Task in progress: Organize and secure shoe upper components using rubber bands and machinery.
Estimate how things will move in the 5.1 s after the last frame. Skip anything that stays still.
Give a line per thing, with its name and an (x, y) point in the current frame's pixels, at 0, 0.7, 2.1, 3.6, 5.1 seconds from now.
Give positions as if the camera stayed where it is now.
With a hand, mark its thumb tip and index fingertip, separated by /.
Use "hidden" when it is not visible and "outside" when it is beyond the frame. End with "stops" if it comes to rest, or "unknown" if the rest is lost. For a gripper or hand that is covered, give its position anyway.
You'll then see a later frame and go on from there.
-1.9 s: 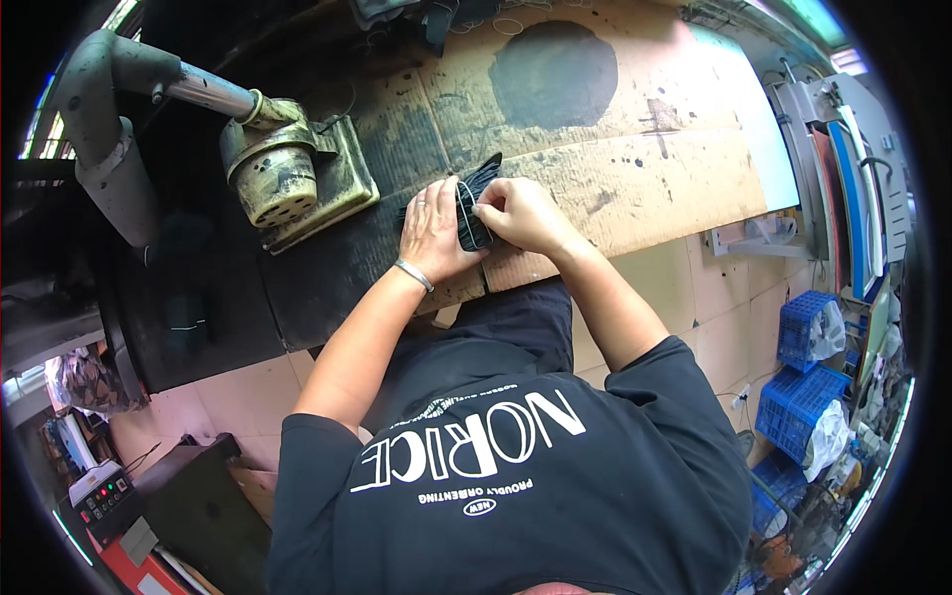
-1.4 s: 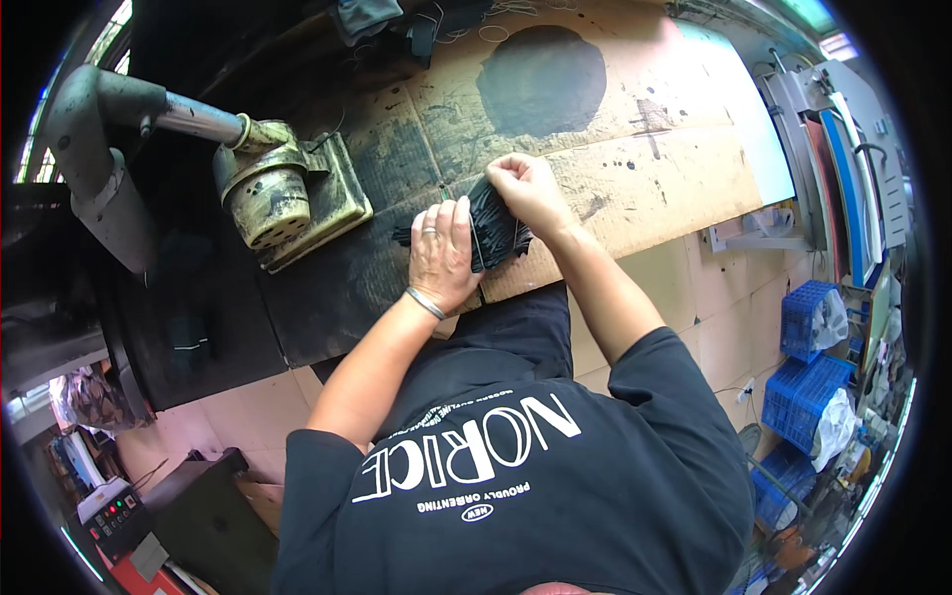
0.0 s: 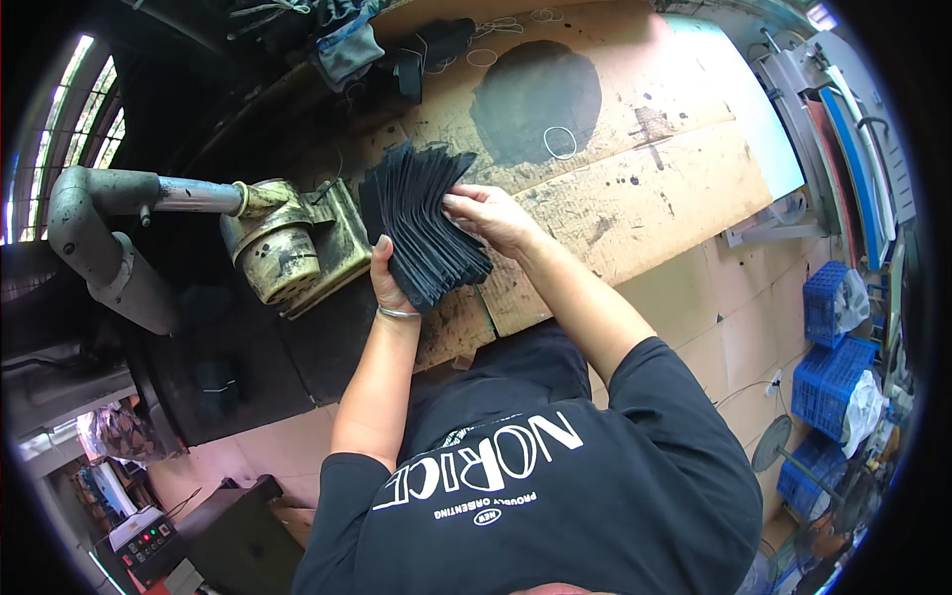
stack of black shoe upper pieces: (421, 226) (409, 252) (426, 170) (434, 144) (393, 278)
left hand: (378, 234)/(419, 206) (361, 273)/(410, 228) (405, 153)/(421, 163) (440, 170)/(407, 162) (392, 300)/(348, 274)
right hand: (446, 200)/(434, 197) (458, 210)/(470, 196) (440, 164)/(439, 163) (444, 190)/(435, 182) (435, 277)/(406, 227)

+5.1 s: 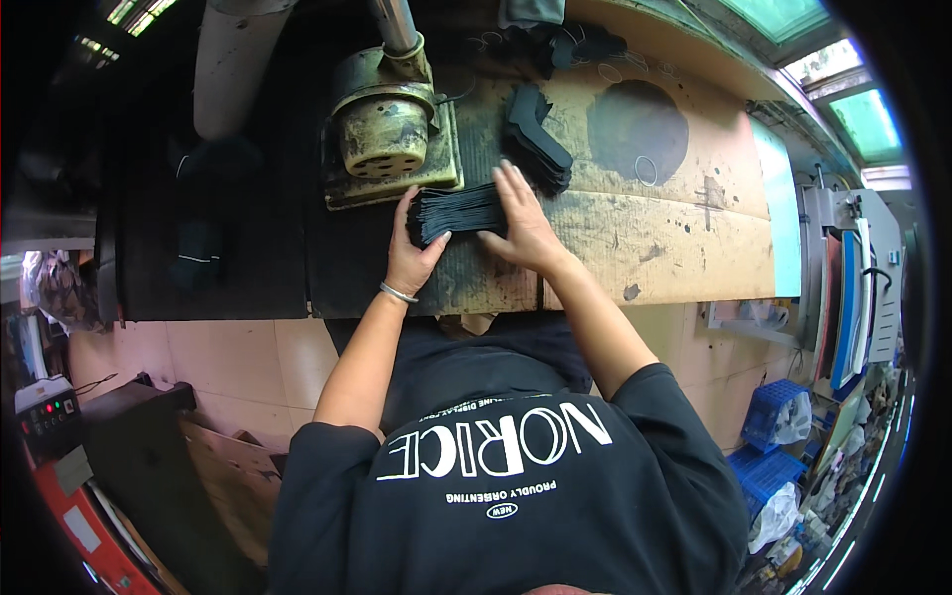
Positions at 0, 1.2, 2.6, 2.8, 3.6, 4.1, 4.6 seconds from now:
stack of black shoe upper pieces: (458, 213) (443, 208) (435, 215) (433, 212) (419, 249) (396, 248) (220, 164)
left hand: (446, 233)/(416, 188) (444, 236)/(397, 194) (429, 237)/(410, 204) (429, 237)/(414, 206) (414, 271)/(390, 242) (385, 278)/(362, 252) (226, 198)/(194, 188)
right hand: (495, 231)/(496, 172) (467, 238)/(464, 181) (454, 238)/(443, 195) (455, 239)/(444, 195) (435, 277)/(412, 225) (464, 272)/(461, 215) (452, 286)/(422, 253)

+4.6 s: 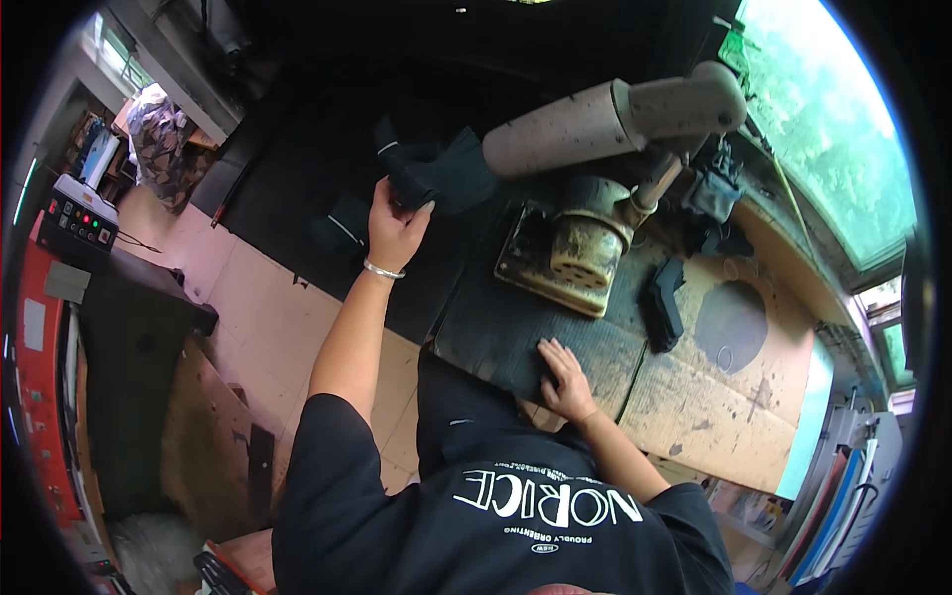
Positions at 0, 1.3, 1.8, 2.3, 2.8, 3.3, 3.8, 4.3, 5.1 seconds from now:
stack of black shoe upper pieces: (443, 176) (462, 133) (442, 135) (438, 142) (434, 149) (460, 138) (472, 137) (457, 141) (435, 166)
left hand: (430, 206)/(408, 176) (454, 170)/(431, 135) (434, 173)/(411, 138) unknown

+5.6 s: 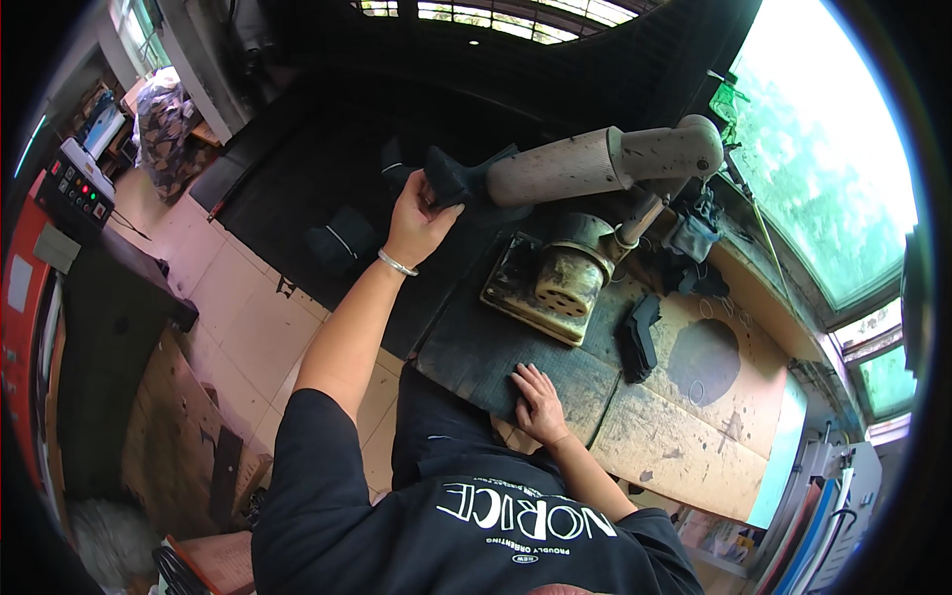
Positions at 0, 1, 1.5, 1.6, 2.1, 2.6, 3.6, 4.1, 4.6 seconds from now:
stack of black shoe upper pieces: (463, 178) (452, 186) (436, 197) (437, 196) (460, 186) (470, 184) (440, 205) (468, 189) (469, 202)
left hand: (460, 209)/(446, 175) (444, 216)/(431, 183) (420, 226)/(407, 194) (423, 227)/(410, 194) (463, 219)/(453, 184) (471, 217)/(463, 183) (425, 231)/(413, 194) (470, 220)/(462, 184) (456, 226)/(449, 188)

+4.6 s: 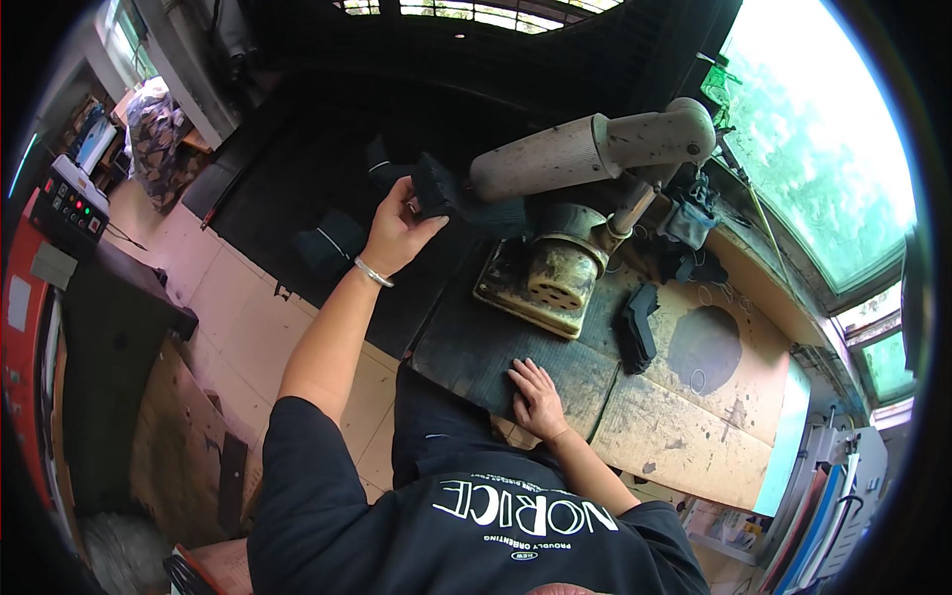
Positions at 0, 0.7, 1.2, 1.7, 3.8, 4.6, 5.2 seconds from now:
stack of black shoe upper pieces: (455, 198) (433, 213) (469, 199) (458, 202) (418, 189) (427, 242) (434, 192)
left hand: (444, 223)/(434, 186) (414, 238)/(403, 198) (463, 221)/(456, 182) (443, 227)/(438, 187) (417, 216)/(405, 182) (393, 259)/(396, 248) (398, 207)/(399, 199)

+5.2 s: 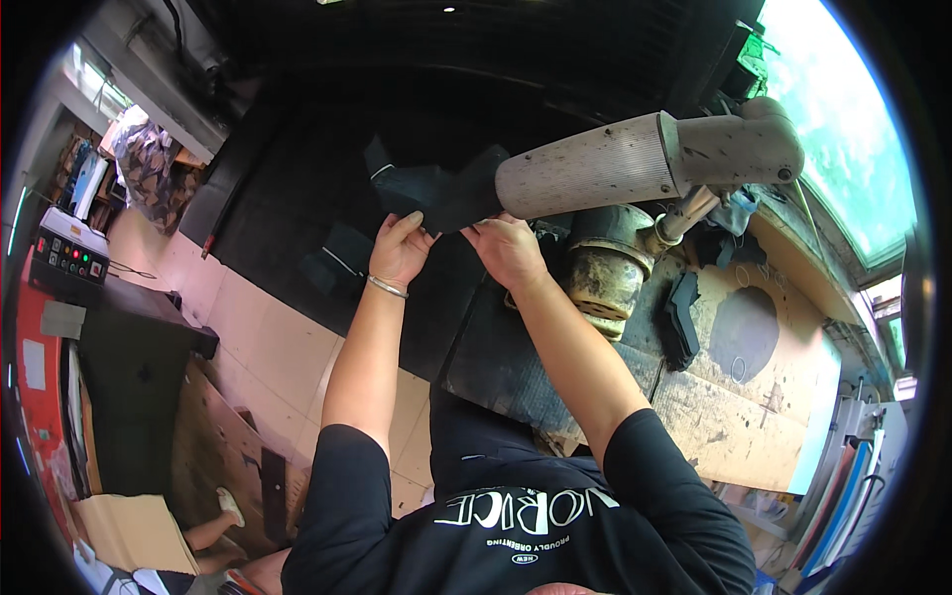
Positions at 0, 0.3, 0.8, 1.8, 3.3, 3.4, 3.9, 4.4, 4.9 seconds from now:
stack of black shoe upper pieces: (451, 195) (453, 200) (454, 216) (446, 239) (543, 346) (545, 346) (550, 343) (521, 356) (485, 325)
left hand: (412, 216)/(411, 207) (415, 221)/(417, 211) (412, 234)/(417, 224) (409, 258)/(416, 243) (527, 364)/(526, 323) (525, 365)/(524, 324) (523, 370)/(525, 325) (522, 374)/(529, 350) (501, 356)/(517, 346)
right hand: (479, 221)/(477, 190) (481, 231)/(475, 196) (482, 244)/(477, 211) (480, 269)/(474, 238) (572, 373)/(570, 327) (571, 375)/(570, 330) (575, 376)/(578, 336) (553, 385)/(548, 365) (526, 365)/(542, 318)

